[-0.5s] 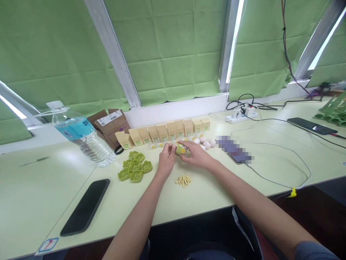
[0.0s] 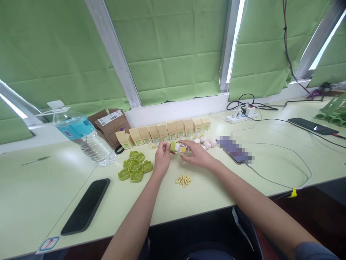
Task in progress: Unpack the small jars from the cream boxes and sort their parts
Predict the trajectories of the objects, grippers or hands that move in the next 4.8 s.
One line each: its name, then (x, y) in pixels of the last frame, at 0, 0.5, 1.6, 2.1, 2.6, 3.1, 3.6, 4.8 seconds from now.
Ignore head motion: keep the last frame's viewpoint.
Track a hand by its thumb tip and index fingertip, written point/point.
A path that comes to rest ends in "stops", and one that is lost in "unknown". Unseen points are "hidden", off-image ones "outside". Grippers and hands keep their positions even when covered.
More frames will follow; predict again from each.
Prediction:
green plastic jar base: (173, 147) (169, 147) (176, 158) (176, 156) (179, 156) (178, 157) (179, 158) (180, 155)
clear jar with yellow label: (184, 149) (184, 147) (179, 147) (170, 148) (169, 149) (162, 141) (136, 142) (145, 145)
small white rounded insert: (177, 147) (173, 148) (174, 163) (175, 161) hidden hidden hidden hidden
left hand: (171, 143)/(170, 147) (166, 143)/(166, 146) (179, 146)/(177, 147) (172, 143)/(172, 146) (173, 143)/(173, 146) (168, 139)/(163, 133) (142, 147)/(138, 137) (147, 144)/(147, 137)
right hand: (182, 156)/(177, 142) (183, 153)/(180, 140) (180, 155)/(180, 139) (176, 163)/(173, 153) (178, 162)/(174, 153) (177, 163)/(175, 155) (177, 163)/(175, 155) (178, 162)/(176, 152)

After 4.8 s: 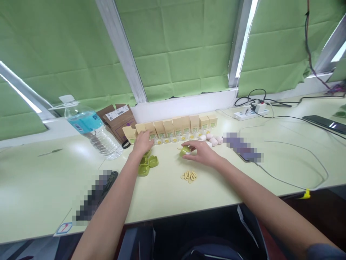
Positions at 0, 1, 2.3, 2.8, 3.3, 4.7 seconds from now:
green plastic jar base: (185, 151) (186, 144) (185, 144) (184, 145) (185, 146) (186, 150)
small white rounded insert: hidden (186, 148) (188, 147) (188, 148) (189, 149) (205, 153)
left hand: (153, 139)/(153, 132) (188, 147)/(186, 140) (186, 146)/(186, 143) (186, 147)/(187, 143) (185, 148)/(186, 146) (183, 145)/(186, 143)
right hand: (184, 157)/(182, 147) (185, 149)/(184, 140) (185, 151)/(181, 142) (185, 152)/(181, 145) (187, 152)/(186, 149) (204, 139)/(203, 136)

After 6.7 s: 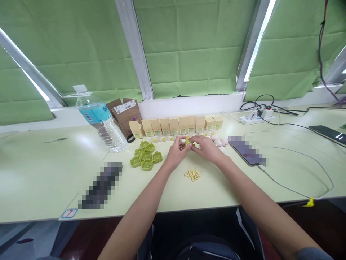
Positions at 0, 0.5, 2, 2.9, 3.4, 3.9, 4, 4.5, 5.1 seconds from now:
left hand: (192, 144)/(187, 139) (190, 143)/(185, 142) (187, 146)/(189, 145) (186, 146)/(189, 146) (186, 147)/(189, 146) (186, 147)/(189, 141) (187, 148)/(189, 138) (190, 151)/(193, 140) (191, 150)/(192, 139)

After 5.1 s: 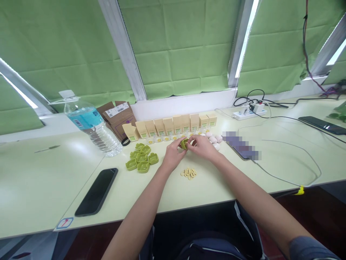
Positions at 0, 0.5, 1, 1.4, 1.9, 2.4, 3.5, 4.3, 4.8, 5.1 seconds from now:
green plastic jar base: (184, 144) (178, 142) (178, 142) (178, 142) (178, 144) (175, 146) (156, 151) (153, 151) stops
left hand: (186, 150)/(187, 138) (180, 147)/(179, 136) (180, 147)/(180, 136) (180, 148)/(180, 137) (179, 150)/(179, 139) (176, 151)/(178, 143) (156, 153)/(158, 151) (185, 138)/(181, 146) (183, 140)/(182, 149) (184, 141)/(185, 150)
right hand: (188, 145)/(188, 146) (187, 146)/(185, 147) (190, 165)/(191, 170) (188, 170)/(189, 173) (183, 165)/(185, 167) (183, 157)/(188, 163) (184, 156)/(191, 160) (184, 152)/(186, 156) (184, 149)/(185, 153) (192, 137)/(192, 139)

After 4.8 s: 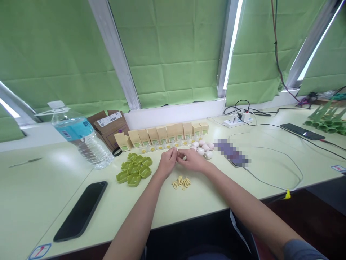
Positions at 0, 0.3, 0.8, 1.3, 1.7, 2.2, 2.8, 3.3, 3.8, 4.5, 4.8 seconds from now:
small cream cardboard box: (197, 129) (197, 129) (196, 128) (195, 128) (195, 121) (183, 133) (177, 153) (178, 148) (182, 147) (184, 149) (183, 150)
left hand: (177, 149)/(176, 158) (178, 150)/(179, 159) (179, 153)/(180, 161) (179, 153)/(180, 162) (179, 152)/(180, 161) (170, 144)/(173, 143) (175, 145)/(178, 146) (174, 144)/(173, 143) (181, 148)/(175, 153) (181, 149)/(181, 142) (180, 149)/(181, 143)
right hand: (178, 159)/(179, 162) (186, 145)/(186, 148) (198, 131)/(193, 122) (195, 132)/(191, 127) (198, 122)/(193, 114) (185, 136)/(180, 122) (180, 156)/(175, 142) (180, 150)/(180, 139) (180, 153)/(181, 138) (184, 152)/(180, 140) (183, 153)/(178, 141)

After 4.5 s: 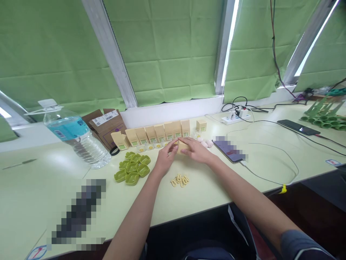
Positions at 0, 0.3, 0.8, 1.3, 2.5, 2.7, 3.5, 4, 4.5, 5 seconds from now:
small cream cardboard box: (182, 147) (181, 148) (182, 149) (182, 150) (182, 151) (182, 151) (182, 150) (181, 151) (182, 151) (178, 155)
left hand: (179, 147)/(179, 140) (177, 147)/(178, 141) (179, 151)/(180, 143) (178, 150)/(179, 143) (178, 150)/(179, 146) (178, 151)/(180, 145) (176, 150)/(180, 143) (175, 150)/(181, 142) (176, 147)/(180, 143) (165, 140)/(168, 141)
right hand: (181, 150)/(177, 138) (181, 151)/(176, 140) (182, 152)/(177, 141) (182, 152)/(176, 142) (181, 153)/(175, 143) (182, 153)/(176, 143) (182, 151)/(176, 141) (182, 150)/(176, 142) (181, 149)/(175, 141) (179, 159)/(174, 144)

